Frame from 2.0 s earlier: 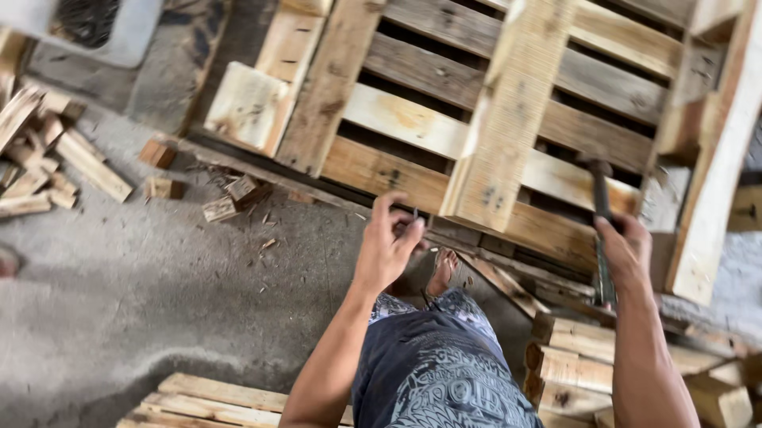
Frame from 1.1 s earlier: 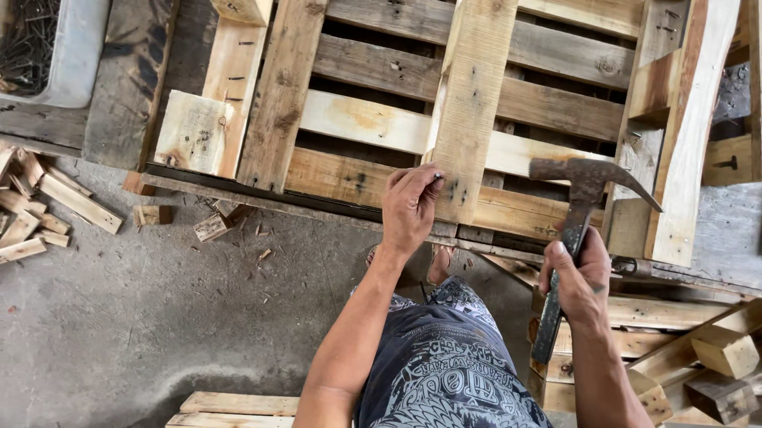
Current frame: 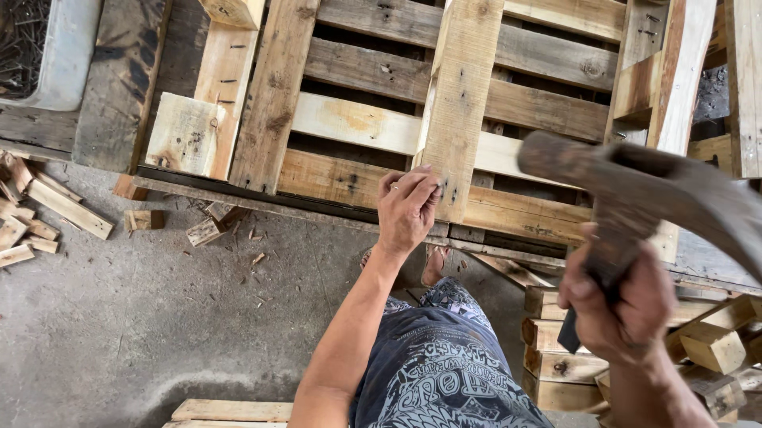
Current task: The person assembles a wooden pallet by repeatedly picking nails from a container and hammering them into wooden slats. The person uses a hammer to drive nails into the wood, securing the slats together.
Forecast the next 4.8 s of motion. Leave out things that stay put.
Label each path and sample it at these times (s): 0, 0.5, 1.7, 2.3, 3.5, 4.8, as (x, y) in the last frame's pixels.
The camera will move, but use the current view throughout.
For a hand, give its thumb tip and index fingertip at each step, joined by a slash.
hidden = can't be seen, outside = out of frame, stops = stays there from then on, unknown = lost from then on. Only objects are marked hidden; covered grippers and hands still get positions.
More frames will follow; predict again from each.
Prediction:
rusty claw hammer: (619, 232) (638, 232) (566, 274) (544, 284) (683, 296) (571, 216)
single steel nail: (437, 187) (478, 178) (466, 194) stops
left hand: (442, 187)/(439, 180) (472, 181)/(472, 173) (489, 133)/(470, 106) (482, 140)/(477, 119) (486, 141)/(481, 119) (489, 130)/(469, 105)
right hand: (583, 274)/(587, 251) (600, 264)/(619, 218) (557, 289)/(554, 280) (531, 305)/(541, 287) (597, 270)/(606, 257) (554, 246)/(559, 238)

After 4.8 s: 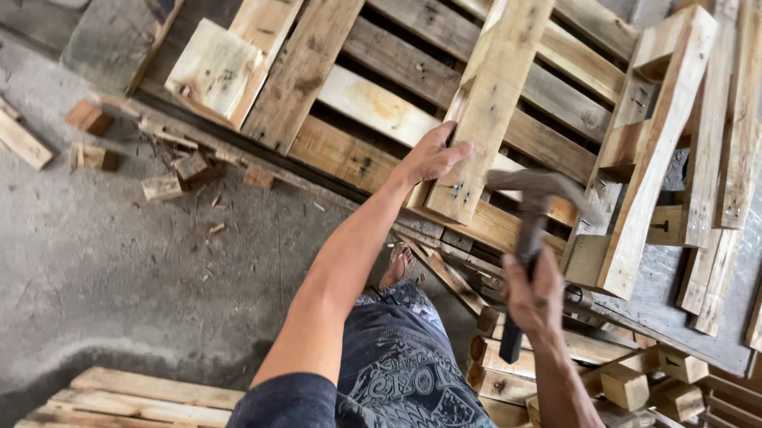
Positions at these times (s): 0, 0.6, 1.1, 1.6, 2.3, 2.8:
rusty claw hammer: (530, 238) (485, 309) (458, 269) (457, 307) (670, 347) (691, 328)
left hand: (475, 144)/(461, 119) (483, 137)/(467, 148) (491, 129)/(468, 141) (490, 128)/(475, 140) stops
right hand: (511, 262)/(515, 256) (481, 301)/(491, 298) (478, 270)/(485, 268) (472, 279)/(473, 278) (643, 328)/(657, 312) (695, 343)/(693, 327)

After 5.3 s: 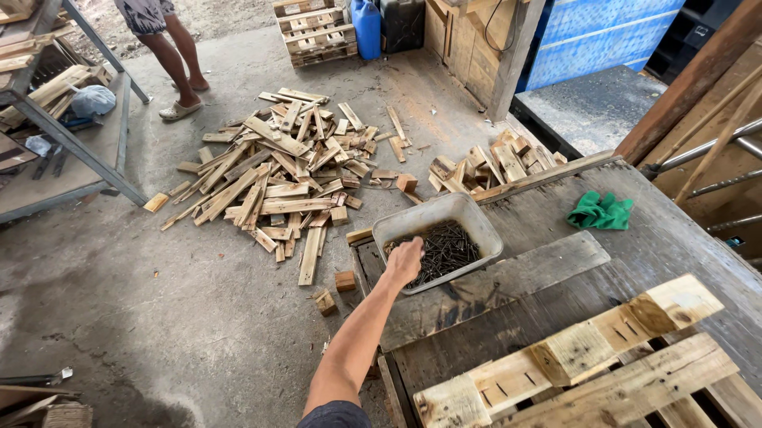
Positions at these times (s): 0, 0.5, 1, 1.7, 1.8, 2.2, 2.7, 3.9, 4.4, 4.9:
handful of dark nails: (419, 250) (461, 282) outside outside outside outside outside outside outside outside
left hand: (419, 251)/(418, 247) (461, 269)/(468, 255) outside outside outside outside outside outside outside outside

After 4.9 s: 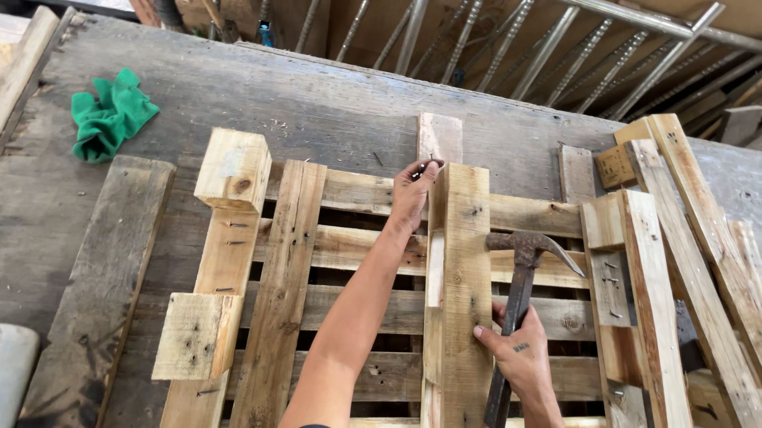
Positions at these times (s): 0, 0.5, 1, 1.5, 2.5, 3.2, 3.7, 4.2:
rusty claw hammer: (517, 303) (496, 304) (548, 210) (565, 225) outside (496, 205) (541, 204) hidden
handful of dark nails: (420, 171) (431, 188) (440, 188) (436, 207) (487, 291) (484, 288) stops
left hand: (438, 158)/(444, 156) (449, 179)/(454, 178) (456, 181)/(462, 172) (444, 195)/(446, 187) (477, 281)/(483, 284) (476, 275)/(478, 277) stops
right hand: (477, 328)/(496, 305) (458, 320)/(479, 298) (530, 233)/(539, 232) (541, 242)/(549, 248) outside (493, 223)/(504, 214) (556, 204)/(570, 195) unknown

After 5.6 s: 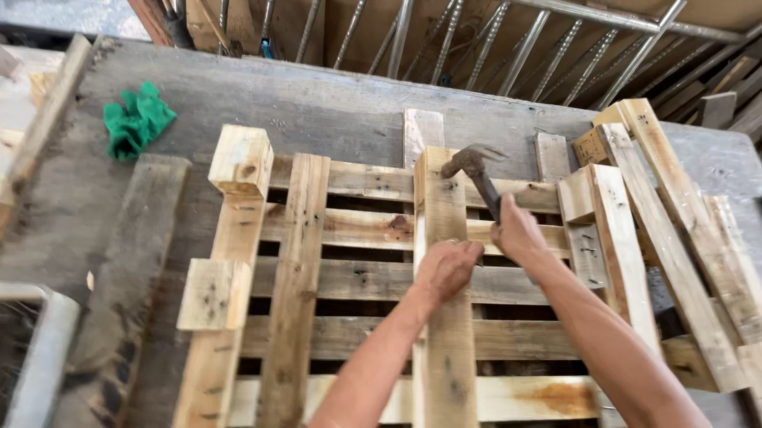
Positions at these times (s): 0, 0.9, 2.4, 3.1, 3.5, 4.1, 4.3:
rusty claw hammer: (487, 193) (478, 192) (550, 159) (500, 187) (713, 144) (533, 201) (508, 189)
handful of dark nails: hidden (481, 256) (444, 165) hidden hidden hidden hidden
left hand: (468, 253)/(473, 254) (478, 247)/(476, 248) (454, 161)/(450, 157) (454, 268)/(438, 253) (453, 264)/(444, 254) (454, 264)/(449, 250) (451, 255)/(447, 248)
right hand: (503, 220)/(508, 207) (498, 221)/(505, 207) (522, 190)/(539, 186) (503, 214)/(508, 198) (686, 115)/(718, 121) (524, 171)/(532, 168) (511, 219)/(523, 202)

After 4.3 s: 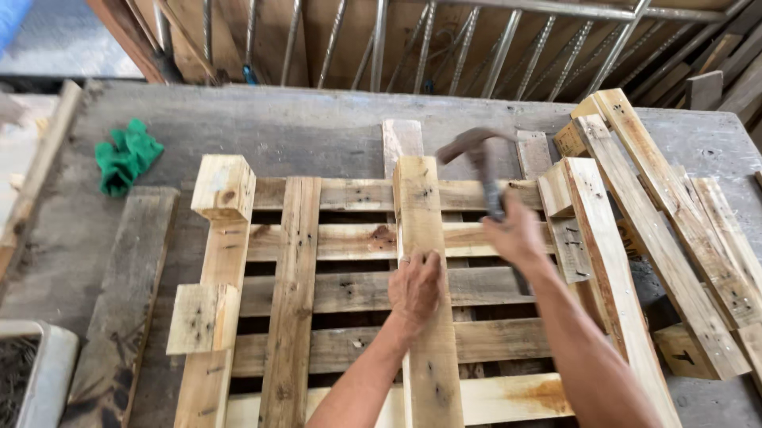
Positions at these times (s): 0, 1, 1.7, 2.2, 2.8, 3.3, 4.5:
rusty claw hammer: (492, 193) (470, 193) (473, 213) (465, 183) (688, 134) (462, 213) (502, 395)
handful of dark nails: hidden hidden hidden hidden hidden (375, 369) (399, 263)
left hand: (439, 263)/(435, 256) (439, 259)/(433, 261) (438, 250)/(434, 251) (434, 245)/(434, 243) (427, 325)/(394, 304) (368, 341)/(372, 342) (415, 261)/(410, 262)
right hand: (497, 222)/(507, 205) (472, 219)/(484, 198) (485, 243)/(492, 227) (469, 202)/(481, 183) (648, 106)/(682, 111) (468, 244)/(479, 227) outside

